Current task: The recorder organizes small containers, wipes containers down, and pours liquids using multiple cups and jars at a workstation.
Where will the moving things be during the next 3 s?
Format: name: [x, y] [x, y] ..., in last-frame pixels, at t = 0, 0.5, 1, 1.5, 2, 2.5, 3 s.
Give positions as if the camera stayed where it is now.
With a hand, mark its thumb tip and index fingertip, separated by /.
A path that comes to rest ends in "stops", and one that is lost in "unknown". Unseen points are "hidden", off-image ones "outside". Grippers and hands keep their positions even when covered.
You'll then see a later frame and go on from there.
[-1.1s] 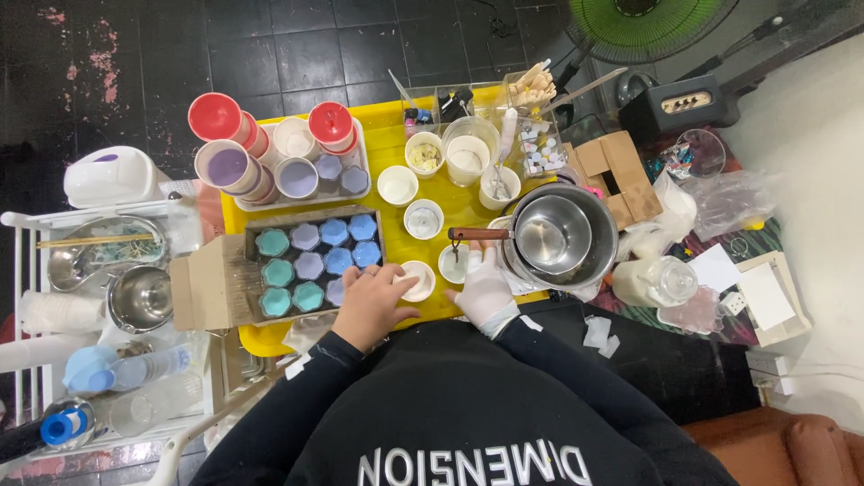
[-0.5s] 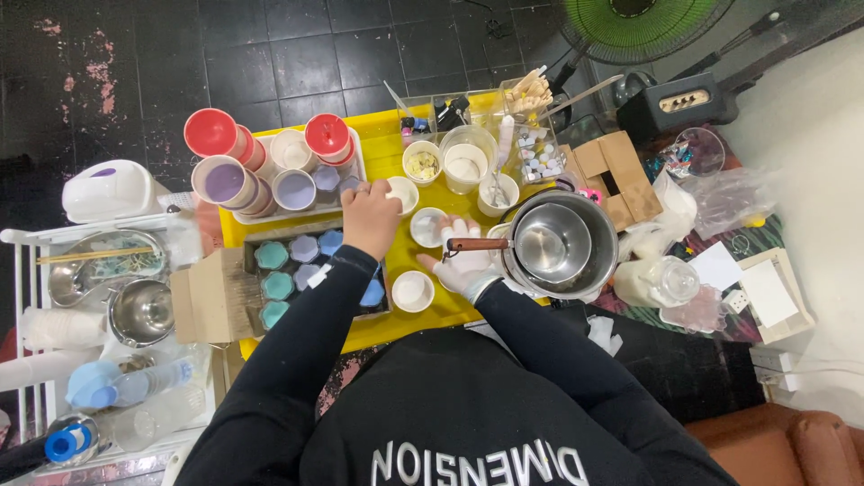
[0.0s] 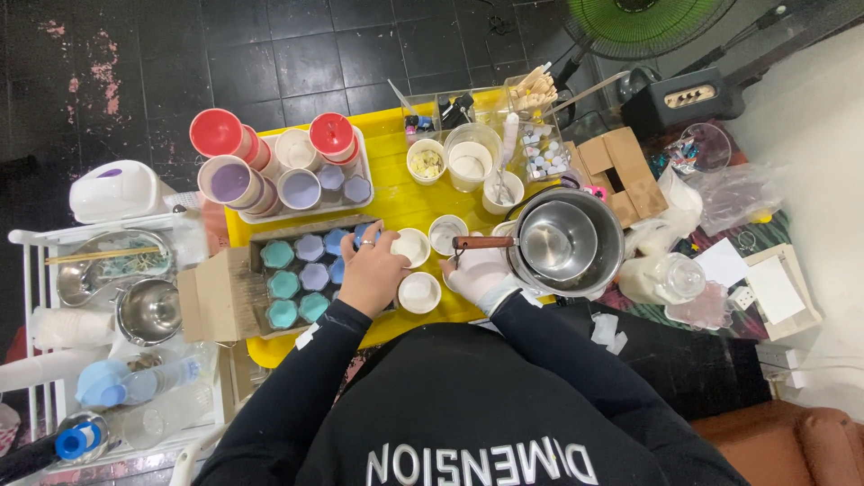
left hand: [403, 276]/[405, 270] [412, 277]/[411, 272] [446, 265]/[434, 226] [495, 219]/[484, 197] [479, 214]/[463, 191] [422, 300]/[419, 291] [398, 276]/[391, 267]
right hand: [444, 264]/[460, 251] [467, 270]/[466, 263] [477, 316]/[475, 295] [535, 339]/[532, 322] [624, 219]/[622, 212] [508, 128]/[509, 125] [507, 138]/[519, 122]

